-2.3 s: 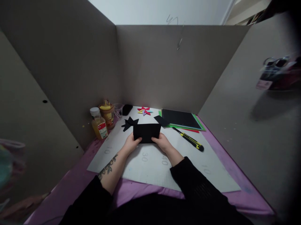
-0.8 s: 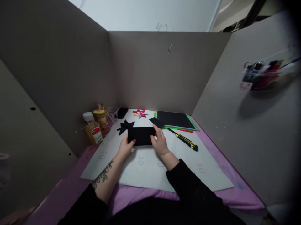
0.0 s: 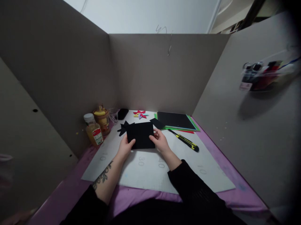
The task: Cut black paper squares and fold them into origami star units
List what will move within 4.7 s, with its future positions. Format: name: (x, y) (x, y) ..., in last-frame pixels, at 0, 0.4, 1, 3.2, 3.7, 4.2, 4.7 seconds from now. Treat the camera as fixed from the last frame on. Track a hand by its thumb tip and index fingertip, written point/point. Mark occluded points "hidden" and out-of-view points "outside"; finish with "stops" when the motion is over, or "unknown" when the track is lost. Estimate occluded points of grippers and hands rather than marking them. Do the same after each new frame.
black paper square: (141, 136) (139, 134) (145, 141) hidden hidden (146, 140) (147, 140)
yellow and black utility knife: (184, 141) (184, 141) (184, 141) (173, 150) (172, 152) (151, 159) (183, 143)
left hand: (136, 139)/(133, 133) (135, 138)/(132, 133) (145, 152)/(146, 145) unknown
right hand: (150, 136)/(152, 131) (149, 137)/(154, 142) (161, 137)/(163, 136) (179, 151)/(171, 147) (177, 153)/(168, 149) (157, 158)/(151, 156) (188, 148)/(181, 142)

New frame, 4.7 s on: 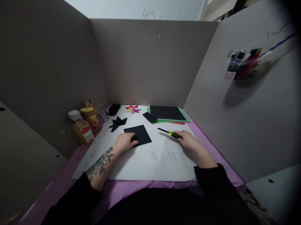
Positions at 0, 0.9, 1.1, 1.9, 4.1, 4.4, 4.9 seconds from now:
black paper square: (138, 134) (133, 135) (133, 135) (133, 135) (135, 136) (133, 128) (137, 130)
yellow and black utility knife: (174, 135) hidden hidden (180, 139) stops
black paper offcut strips: (150, 117) (147, 111) (146, 115) (125, 129) hidden hidden hidden
left hand: (137, 142)/(136, 134) (125, 130)/(125, 131) (128, 133)/(129, 135) (126, 127)/(126, 128) (126, 139)/(123, 137) (128, 131)/(126, 126) (131, 132)/(132, 127)
right hand: (179, 139)/(172, 133) (148, 114)/(150, 114) (147, 118)/(148, 113) (132, 136)/(132, 137) (141, 133)/(143, 132) (143, 129)/(142, 127) (145, 129)/(144, 127)

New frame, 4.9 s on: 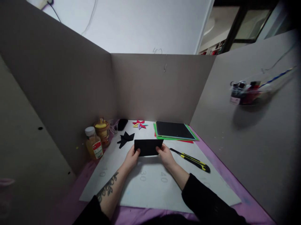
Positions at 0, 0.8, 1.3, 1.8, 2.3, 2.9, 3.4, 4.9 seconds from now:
black paper square: (148, 148) (147, 147) (144, 147) (143, 147) (144, 147) (143, 148) (144, 149) (144, 140)
left hand: (141, 149)/(142, 144) (140, 151)/(140, 148) (140, 150)/(139, 144) (139, 149)/(138, 144) (139, 149)/(138, 144) (139, 150)/(138, 144) (139, 149)/(138, 145) (137, 147)/(136, 151)
right hand: (155, 147)/(154, 144) (154, 150)/(153, 147) (155, 151)/(157, 139) (152, 154)/(154, 140) (152, 155)/(157, 140) (153, 155)/(154, 143) (155, 151)/(156, 158) (177, 148)/(177, 144)

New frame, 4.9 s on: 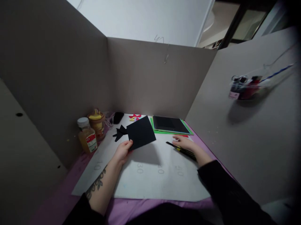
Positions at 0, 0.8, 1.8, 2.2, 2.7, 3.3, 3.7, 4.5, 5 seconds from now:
black paper square: (141, 133) (143, 135) (140, 135) (149, 142) (152, 141) (146, 152) (147, 150) (146, 169) (144, 155)
yellow and black utility knife: (184, 152) (182, 148) (178, 124) stops
left hand: (134, 140)/(132, 145) (137, 141)/(133, 145) (136, 142)/(136, 143) (138, 145)/(133, 149) (141, 146)/(138, 152) (138, 142)/(136, 146) (136, 141)/(132, 141) (142, 152)/(145, 149) (136, 144)/(137, 137)
right hand: (173, 142)/(173, 138) (180, 147)/(183, 149) unknown

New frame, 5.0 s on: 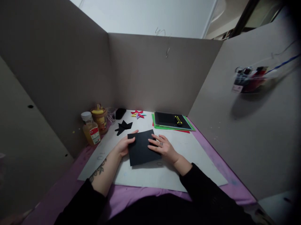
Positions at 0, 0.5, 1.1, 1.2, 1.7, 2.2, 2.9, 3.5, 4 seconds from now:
black paper square: (143, 148) (144, 142) (151, 137) (151, 135) (147, 135) (147, 138) (148, 138) (149, 139) (148, 142)
left hand: (135, 137)/(137, 132) (138, 141)/(140, 133) (140, 147)/(140, 131) (144, 152)/(144, 135) (143, 146)/(143, 142) (141, 140)/(140, 142) (139, 137)/(134, 134) (141, 139)/(141, 137) (142, 142)/(141, 136)

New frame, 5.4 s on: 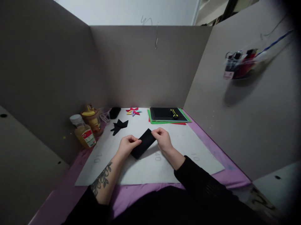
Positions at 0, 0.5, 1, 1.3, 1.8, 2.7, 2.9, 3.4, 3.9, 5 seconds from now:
black paper square: (143, 144) (144, 143) (143, 143) (143, 144) (144, 144) (143, 146) (143, 146) (143, 146) (148, 141) (149, 139)
left hand: (142, 141)/(138, 143) (141, 141)/(138, 142) (141, 141)/(137, 143) (141, 141)/(137, 143) (142, 141)/(140, 139) (143, 142)/(141, 141) (143, 142)/(141, 141) (143, 142)/(141, 142) (142, 142)/(139, 142) (139, 140)/(139, 134)

